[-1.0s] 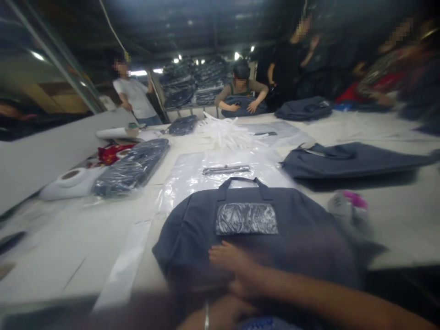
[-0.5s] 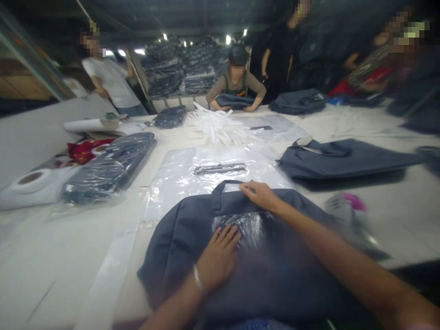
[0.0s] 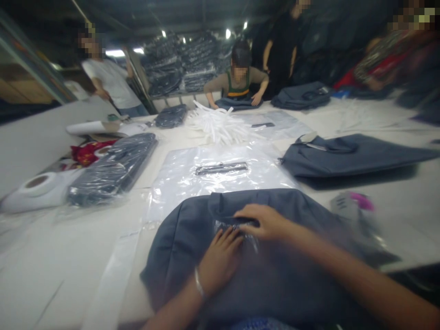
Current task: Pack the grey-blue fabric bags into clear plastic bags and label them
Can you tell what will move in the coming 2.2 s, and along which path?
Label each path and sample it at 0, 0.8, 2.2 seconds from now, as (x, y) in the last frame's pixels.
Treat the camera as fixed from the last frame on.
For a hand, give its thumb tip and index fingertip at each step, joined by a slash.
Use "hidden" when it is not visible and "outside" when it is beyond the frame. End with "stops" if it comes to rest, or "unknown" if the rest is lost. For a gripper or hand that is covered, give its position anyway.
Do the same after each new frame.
grey-blue fabric bag: (244, 252) (251, 248) (241, 228)
left hand: (237, 256)/(244, 239) (240, 254)/(244, 233) (224, 176)/(224, 170)
right hand: (242, 224)/(235, 215) (244, 260)/(237, 263) (239, 173)/(234, 170)

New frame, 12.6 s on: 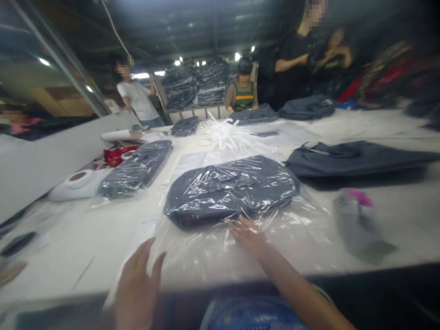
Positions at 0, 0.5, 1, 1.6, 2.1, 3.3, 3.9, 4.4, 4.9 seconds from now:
clear plastic bag: (232, 206) (228, 206) (229, 203) (231, 204) (238, 210) (226, 214) stops
white foam strip: hidden hidden hidden hidden hidden outside outside (216, 220) (266, 269)
left hand: (169, 256)/(161, 240) (240, 220)/(251, 205) (237, 211)/(248, 195) (239, 219)/(249, 208) (246, 256)/(258, 245) outside outside (173, 273)/(174, 261) (258, 255)/(257, 236)
right hand: (244, 223)/(235, 218) (269, 233)/(264, 224) (273, 229)/(266, 229) (279, 246)/(271, 244) (276, 274)/(264, 272) (209, 316)/(203, 322) (152, 318)/(147, 326) (208, 235)/(203, 207) unknown

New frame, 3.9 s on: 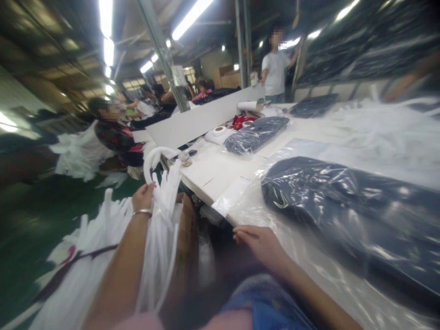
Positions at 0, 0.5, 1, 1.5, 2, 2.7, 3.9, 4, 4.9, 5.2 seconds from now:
grey-blue fabric bag: (351, 206) (351, 206) (351, 206) (365, 213) (370, 208) (389, 216) (365, 214) (369, 213) (377, 218) (388, 218)
clear plastic bag: (340, 223) (340, 223) (340, 223) (367, 234) (366, 228) (381, 236) (362, 229) (368, 229) (365, 231) (378, 232)
white foam strip: (153, 154) (341, 216) outside outside (285, 299) (333, 269) hidden hidden hidden hidden
left hand: (154, 184)/(153, 186) (266, 222)/(270, 215) (363, 300)/(380, 283) (362, 247)/(377, 251) (351, 233)/(368, 228) (366, 227)/(366, 220) (334, 243)/(356, 243) (335, 247)/(360, 246) (238, 211)/(248, 208) (294, 217)/(308, 207)
right hand: (240, 233)/(234, 234) (334, 223)/(329, 194) unknown

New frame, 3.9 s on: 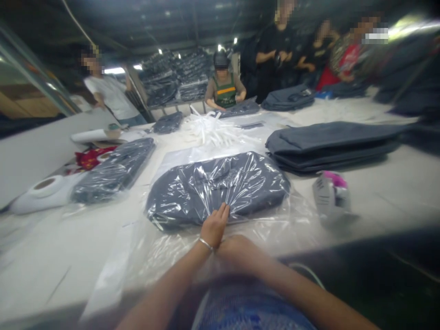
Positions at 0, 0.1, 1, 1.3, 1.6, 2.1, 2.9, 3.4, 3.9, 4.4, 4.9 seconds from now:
left hand: (221, 219)/(229, 207) (223, 220)/(230, 208) (135, 277)/(148, 259) (186, 229)/(190, 211) (194, 226)/(195, 211) (194, 226)/(194, 210) (194, 226)/(193, 210) (194, 229)/(194, 212) stops
right hand: (220, 248)/(214, 246) (231, 232)/(225, 229) (251, 207)/(248, 192) (251, 207)/(247, 192) (266, 218)/(257, 208) (318, 227)/(327, 209) (311, 209)/(313, 201) (339, 237)/(338, 234) (260, 233)/(251, 218) (269, 260)/(258, 252) (271, 250)/(264, 249)

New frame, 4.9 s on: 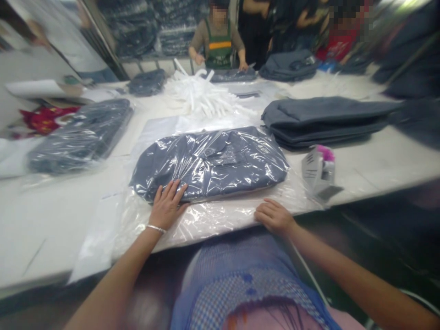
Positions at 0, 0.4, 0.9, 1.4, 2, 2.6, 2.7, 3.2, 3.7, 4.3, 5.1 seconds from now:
clear plastic bag: (211, 178) (211, 178) (210, 179) (210, 179) (209, 172) (214, 171) (215, 171) (217, 168) (216, 169) (219, 166) (216, 162)
left hand: (187, 202)/(186, 185) (187, 202)/(186, 185) (187, 202)/(186, 185) (187, 202)/(187, 185) (187, 203)/(188, 186) (173, 228)/(172, 218) (162, 225)/(167, 219) (141, 226)/(148, 218) (105, 227)/(108, 219) (153, 198)/(157, 197) (159, 180)/(154, 188)
right hand: (259, 218)/(253, 217) (260, 220)/(252, 215) (262, 209)/(254, 207) (262, 220)/(254, 215) (250, 173)/(248, 174) (245, 171)/(246, 172) stops

